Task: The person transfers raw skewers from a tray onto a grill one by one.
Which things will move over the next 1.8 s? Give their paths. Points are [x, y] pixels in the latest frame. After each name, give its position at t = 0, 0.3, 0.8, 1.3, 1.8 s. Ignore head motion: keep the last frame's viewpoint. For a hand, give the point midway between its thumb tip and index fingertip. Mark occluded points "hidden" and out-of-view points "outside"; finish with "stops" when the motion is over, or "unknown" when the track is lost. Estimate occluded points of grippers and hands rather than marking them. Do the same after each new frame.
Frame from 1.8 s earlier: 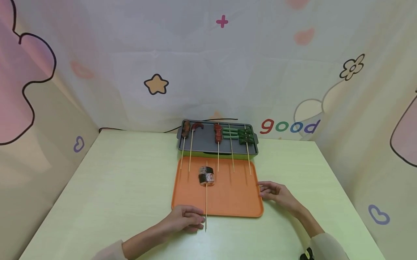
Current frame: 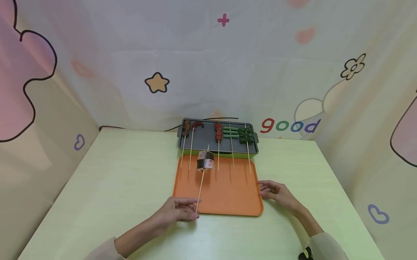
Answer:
seaweed-wrapped roll skewer: [205, 162] [205, 150] [207, 136] stops
left hand: [201, 202] [204, 186] [209, 163] stops

